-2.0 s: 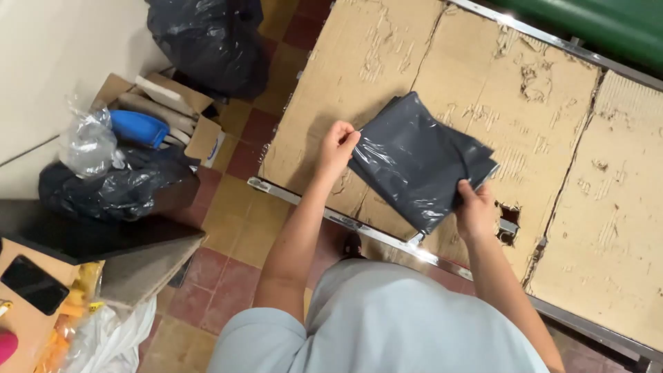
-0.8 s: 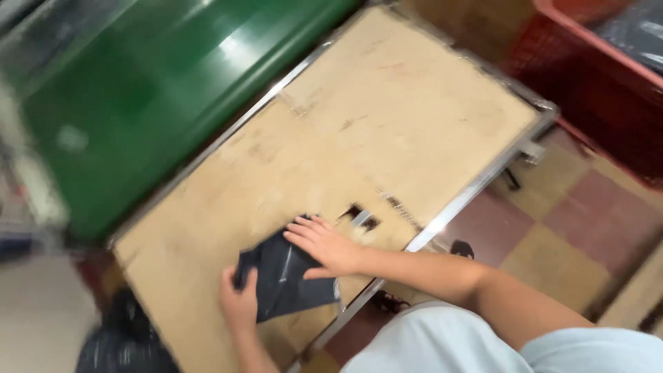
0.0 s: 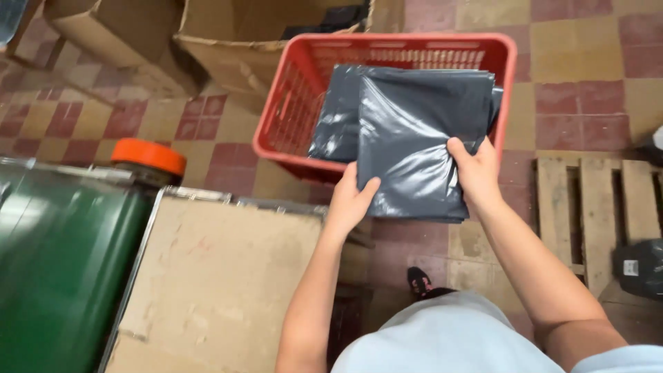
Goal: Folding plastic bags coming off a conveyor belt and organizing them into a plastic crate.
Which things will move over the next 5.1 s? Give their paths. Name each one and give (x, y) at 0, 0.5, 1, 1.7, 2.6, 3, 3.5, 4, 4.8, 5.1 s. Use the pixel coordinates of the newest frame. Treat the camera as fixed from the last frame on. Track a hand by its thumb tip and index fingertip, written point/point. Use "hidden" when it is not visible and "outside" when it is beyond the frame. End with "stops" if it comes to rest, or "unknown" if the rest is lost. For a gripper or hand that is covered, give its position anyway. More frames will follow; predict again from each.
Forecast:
black plastic bag bundle: (423, 143) (448, 119) (443, 137) (435, 140) hidden hidden hidden hidden hidden hidden
left hand: (380, 178)/(367, 161) (414, 137)/(402, 137) (457, 173)/(434, 181) (433, 188)/(422, 182) outside outside outside outside outside outside
right hand: (450, 137)/(456, 131) (454, 106)/(464, 70) (414, 125)/(409, 90) (405, 97)/(410, 81) outside/(245, 344) outside/(245, 349) outside/(238, 362) outside/(200, 365) (145, 327)/(146, 324) (128, 319)/(133, 314)

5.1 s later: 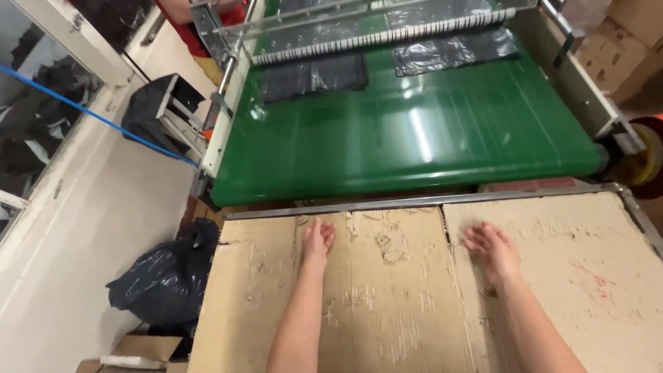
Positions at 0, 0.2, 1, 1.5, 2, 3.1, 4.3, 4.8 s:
black plastic bag bundle: (313, 68) (313, 68) (213, 316) outside (252, 370) (274, 346) (297, 318) (286, 369)
black plastic bag bundle: (452, 44) (452, 44) (495, 263) (494, 297) stops
left hand: (318, 217)/(321, 223) (306, 206)/(315, 211) (234, 362)/(253, 356) outside outside outside (311, 349)/(303, 322) (216, 303)/(243, 302)
right hand: (487, 227)/(482, 223) (484, 209)/(478, 208) outside outside (365, 293)/(365, 298) outside (344, 244)/(349, 215) outside

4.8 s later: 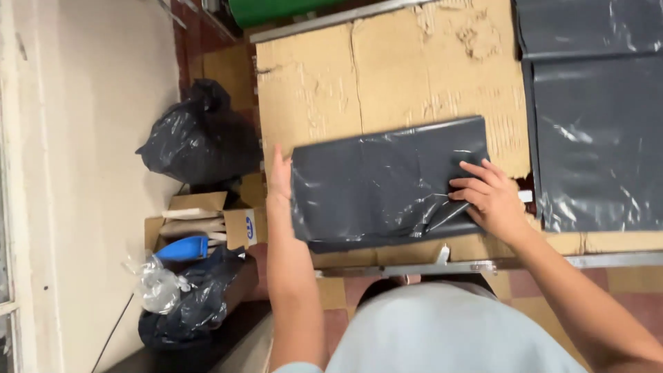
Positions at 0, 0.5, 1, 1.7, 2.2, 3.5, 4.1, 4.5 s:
black plastic bag bundle: (388, 184) (393, 196) (399, 201) (376, 198) (371, 206) stops
black plastic bag bundle: (599, 109) (599, 109) (599, 109) outside (639, 77) (635, 140) (595, 120) (585, 124)
left hand: (278, 143)/(304, 141) (389, 188)/(380, 157) (358, 282)/(346, 280) (335, 197)/(316, 186) (625, 255)/(620, 206) (554, 75)/(568, 48) (537, 37)/(513, 29) (654, 65)/(636, 64)
right hand: (459, 203)/(454, 198) (362, 190)/(374, 149) (376, 289)/(371, 257) (582, 224)/(583, 213) outside outside outside outside

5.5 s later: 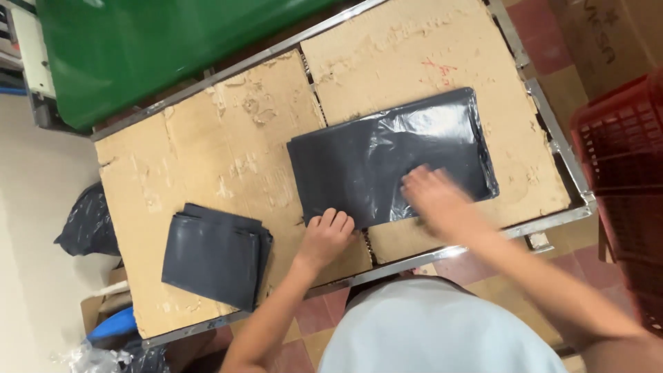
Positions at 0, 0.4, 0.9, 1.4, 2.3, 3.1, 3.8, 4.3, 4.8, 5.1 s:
black plastic bag bundle: (392, 161) (409, 198) (425, 178) (330, 212) (213, 264) (445, 232) outside outside outside hidden
left hand: (351, 237)/(347, 223) (395, 194)/(393, 195) (379, 163)/(355, 152) (253, 277)/(231, 272) (195, 234)/(181, 228) (396, 213)/(375, 181) outside outside outside (434, 321)/(431, 304)
right hand: (429, 228)/(407, 189) (413, 262)/(406, 248) (452, 199)/(448, 214) (351, 223)/(348, 197) (241, 264)/(242, 234) (494, 259)/(500, 254) outside outside outside (460, 262)/(461, 240)

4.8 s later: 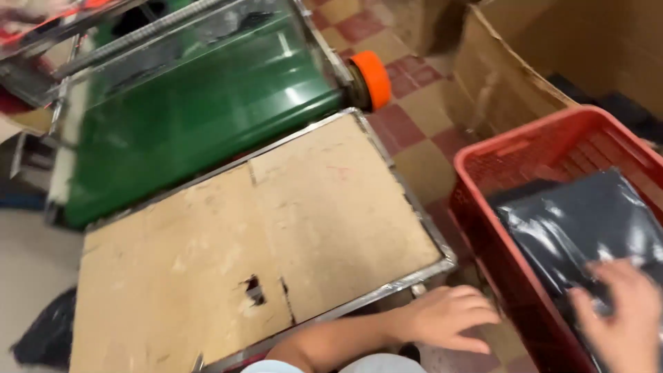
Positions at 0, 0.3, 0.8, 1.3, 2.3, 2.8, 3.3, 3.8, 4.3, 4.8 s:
left hand: (488, 352)/(497, 320) (326, 337)/(326, 325) outside (156, 331)/(157, 326) (160, 305)/(154, 321) (165, 306)/(156, 321) (163, 306)/(155, 322) (154, 278)/(151, 289) (152, 210)/(160, 215) (126, 193)/(152, 196)
right hand: (576, 290)/(589, 268) (356, 293)/(355, 275) (257, 292)/(277, 256) (257, 293)/(276, 257) (268, 266)/(281, 245) (267, 265)/(281, 244) (265, 264)/(281, 244) (261, 232)/(273, 229) (257, 168)/(265, 169) (263, 128)/(278, 142)

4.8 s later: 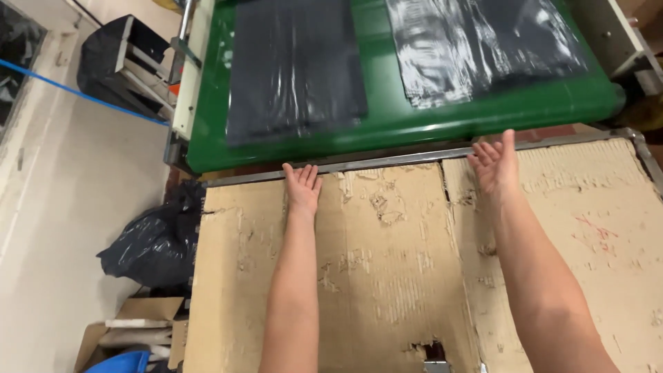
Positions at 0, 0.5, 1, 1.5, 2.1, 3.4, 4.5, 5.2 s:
black plastic bag bundle: (295, 67) (272, 184) outside (268, 316) (282, 314) outside outside outside
black plastic bag bundle: (482, 47) (504, 162) (485, 320) (485, 320) (485, 320) (485, 320) (485, 320) (540, 336)
left hand: (283, 161)/(301, 166) (257, 293)/(259, 280) outside (221, 348)/(198, 321) (244, 370)/(223, 361) (272, 314)/(255, 294) (254, 341)/(256, 328) outside
right hand: (510, 127)/(496, 144) (532, 302)/(530, 304) outside (363, 299)/(370, 294) (379, 331)/(395, 314) (292, 360)/(299, 323) outside outside

